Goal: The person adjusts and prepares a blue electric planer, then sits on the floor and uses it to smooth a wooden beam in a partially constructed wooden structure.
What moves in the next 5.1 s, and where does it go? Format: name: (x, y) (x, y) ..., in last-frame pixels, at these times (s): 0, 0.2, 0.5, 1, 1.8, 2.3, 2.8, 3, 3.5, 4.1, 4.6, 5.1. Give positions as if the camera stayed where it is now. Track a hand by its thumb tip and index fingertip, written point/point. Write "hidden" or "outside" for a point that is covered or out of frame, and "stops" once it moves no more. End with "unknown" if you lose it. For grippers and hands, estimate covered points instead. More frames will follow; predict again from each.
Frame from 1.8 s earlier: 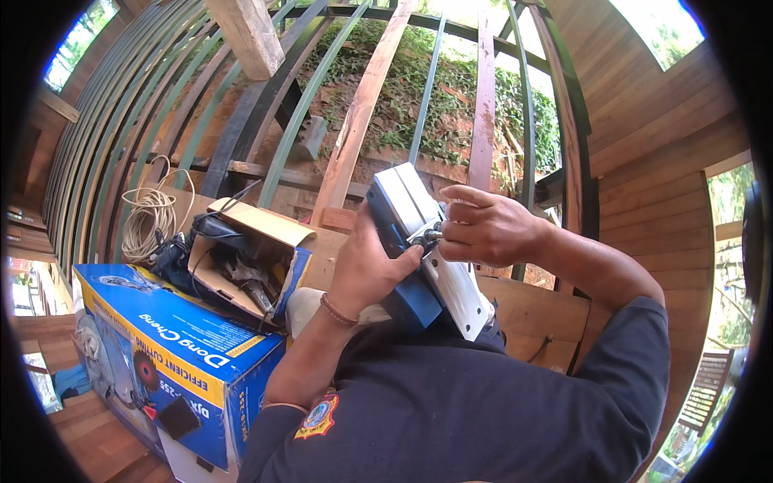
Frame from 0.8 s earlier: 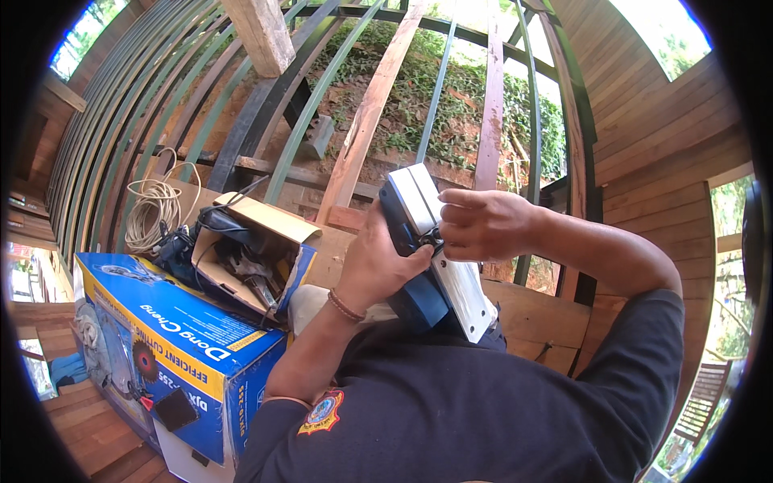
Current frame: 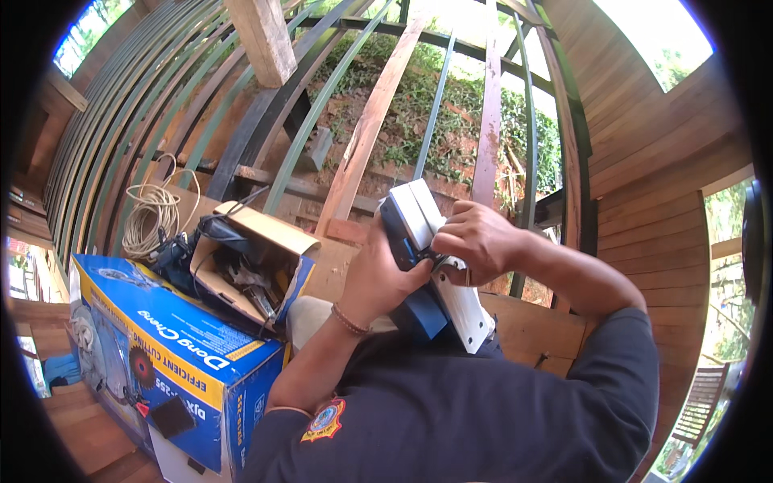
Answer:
small metal socket wrench: (449, 260) (443, 257) (449, 268) (450, 265) (456, 265) (453, 263) (433, 256) (433, 255) (460, 281) (457, 285) (465, 250) (456, 242)
right hand: (450, 266)/(439, 256) (433, 260)/(441, 249) (438, 265)/(441, 246) (443, 255)/(447, 251) (451, 265)/(447, 252) (459, 265)/(457, 262) (448, 267)/(463, 264) (440, 268)/(456, 264) (445, 268)/(454, 261) (441, 264)/(446, 259) (469, 250)/(462, 243) (466, 253)/(471, 247)

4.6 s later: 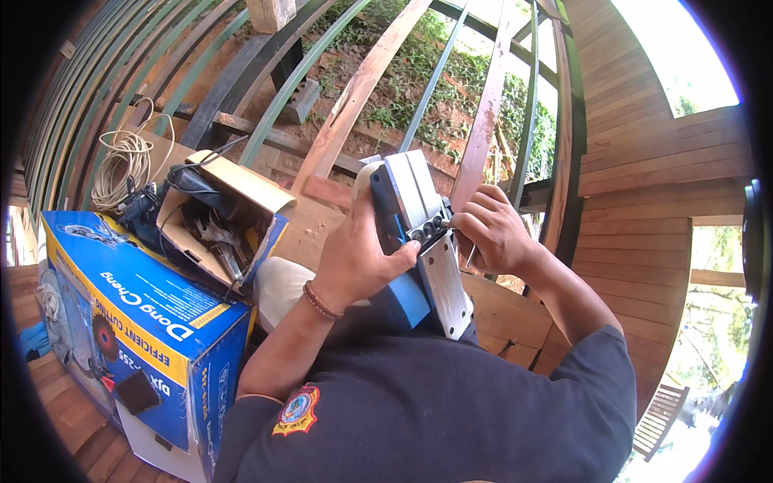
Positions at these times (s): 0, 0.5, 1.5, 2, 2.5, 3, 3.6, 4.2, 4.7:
small metal socket wrench: (459, 234) (451, 225) (463, 252) (460, 247) (450, 235) (438, 229) (424, 223) (447, 244) (452, 258)
right hand: (462, 235)/(458, 227) (459, 238)/(466, 233) (451, 224)/(461, 232) (447, 232)/(451, 225) (448, 243)/(447, 238) (440, 248)/(446, 241) (421, 248)/(433, 238) (434, 243)/(438, 232) (437, 226)/(436, 220)

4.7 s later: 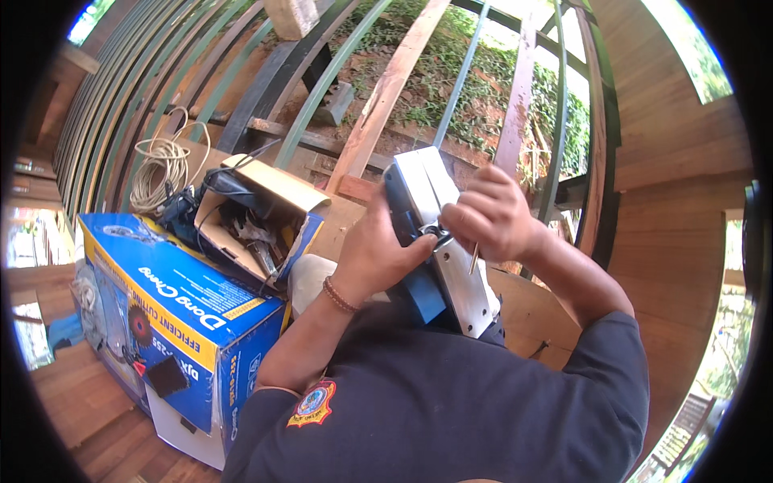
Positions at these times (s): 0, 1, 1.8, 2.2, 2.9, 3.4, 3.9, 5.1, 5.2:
small metal socket wrench: (471, 254) (484, 221) (468, 229) (462, 222) (482, 232) (482, 223) (473, 241) (475, 250) (476, 252)
left hand: (430, 239)/(392, 174) (424, 236)/(366, 165) (424, 247)/(369, 163) (427, 247)/(370, 161) (437, 247)/(380, 168) stops
right hand: (456, 221)/(454, 215) (483, 203)/(481, 209) (477, 233)/(472, 225) (472, 228)/(468, 222) (468, 197)/(482, 221) (477, 193)/(483, 207) (453, 229)/(463, 223) (459, 245)/(470, 235) (456, 241)/(468, 234)

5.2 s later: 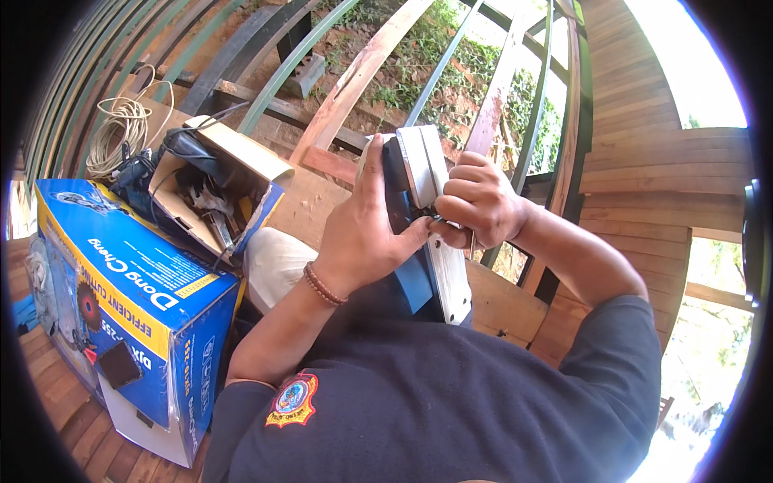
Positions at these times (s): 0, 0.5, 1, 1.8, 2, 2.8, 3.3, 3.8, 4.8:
blue electric planer: (423, 225) (425, 224) (425, 218) (421, 224) (421, 226) (423, 227) (421, 229) (408, 230) (394, 207)
small metal socket wrench: (461, 233) (465, 250) (467, 239) (427, 210) (430, 211) (460, 239) (457, 236) (362, 144) hidden
left hand: (425, 223)/(367, 133) (428, 230)/(371, 138) (419, 226)/(371, 131) (413, 227)/(367, 132) (411, 225)/(368, 134) (433, 228)/(372, 136) (432, 233)/(379, 143) (421, 219)/(374, 149) (362, 180)/(331, 171)
right hand: (440, 220)/(455, 214) (437, 221)/(454, 221) (441, 216)/(455, 213) (454, 235)/(433, 217) (454, 231)/(433, 219) (430, 204)/(447, 216) (445, 192)/(454, 210) (350, 147)/(346, 137) (429, 191)/(415, 196)

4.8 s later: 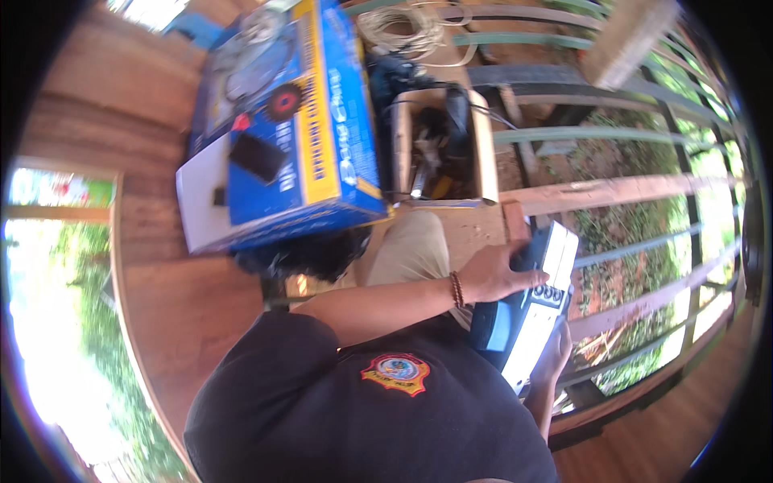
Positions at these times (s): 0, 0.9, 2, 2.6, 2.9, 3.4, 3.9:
blue electric planer: (531, 308) (490, 394) (597, 410) outside outside (565, 468) outside
small flat black block: (220, 196) (220, 196) (220, 196) (236, 213) (198, 167) hidden hidden
left hand: (544, 280)/(529, 248) (444, 323)/(454, 316) (281, 279)/(288, 290) (262, 215)/(254, 243) (236, 184)/(226, 187) (450, 167)/(448, 145) outside/(582, 396)
right hand: (554, 322)/(543, 315) (520, 415)/(484, 403) (626, 393)/(617, 397) outside outside outside unknown

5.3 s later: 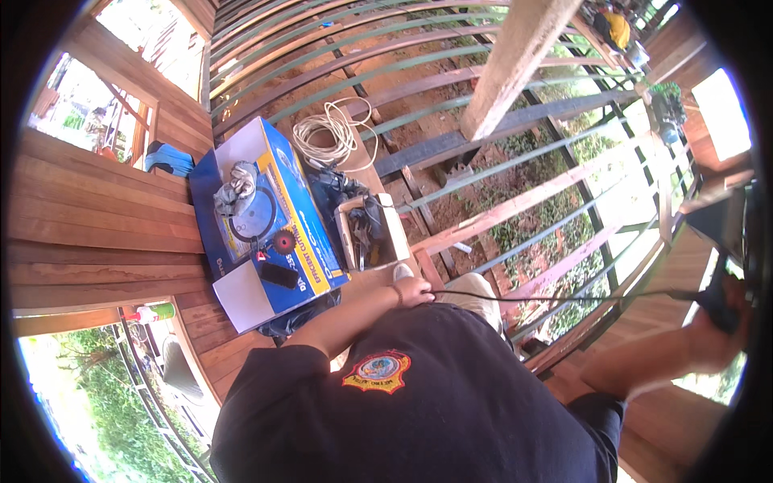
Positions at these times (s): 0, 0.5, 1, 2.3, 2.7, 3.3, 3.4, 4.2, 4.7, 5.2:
blue electric planer: (722, 248) (710, 186) (538, 120) outside outside outside outside outside outside outside
black power cord: (507, 298) (475, 73) (574, 89) (489, 31) (493, 118) (390, 19) (386, 19) outside (296, 11) outside
left hand: (433, 298)/(427, 296) (483, 145)/(493, 155) (603, 86)/(608, 94) (468, 92)/(448, 68) (421, 111)/(422, 121) outside outside outside outside outside
right hand: (742, 282)/(743, 278) (715, 201)/(708, 201) (577, 124)/(570, 134) outside outside outside outside outside outside outside

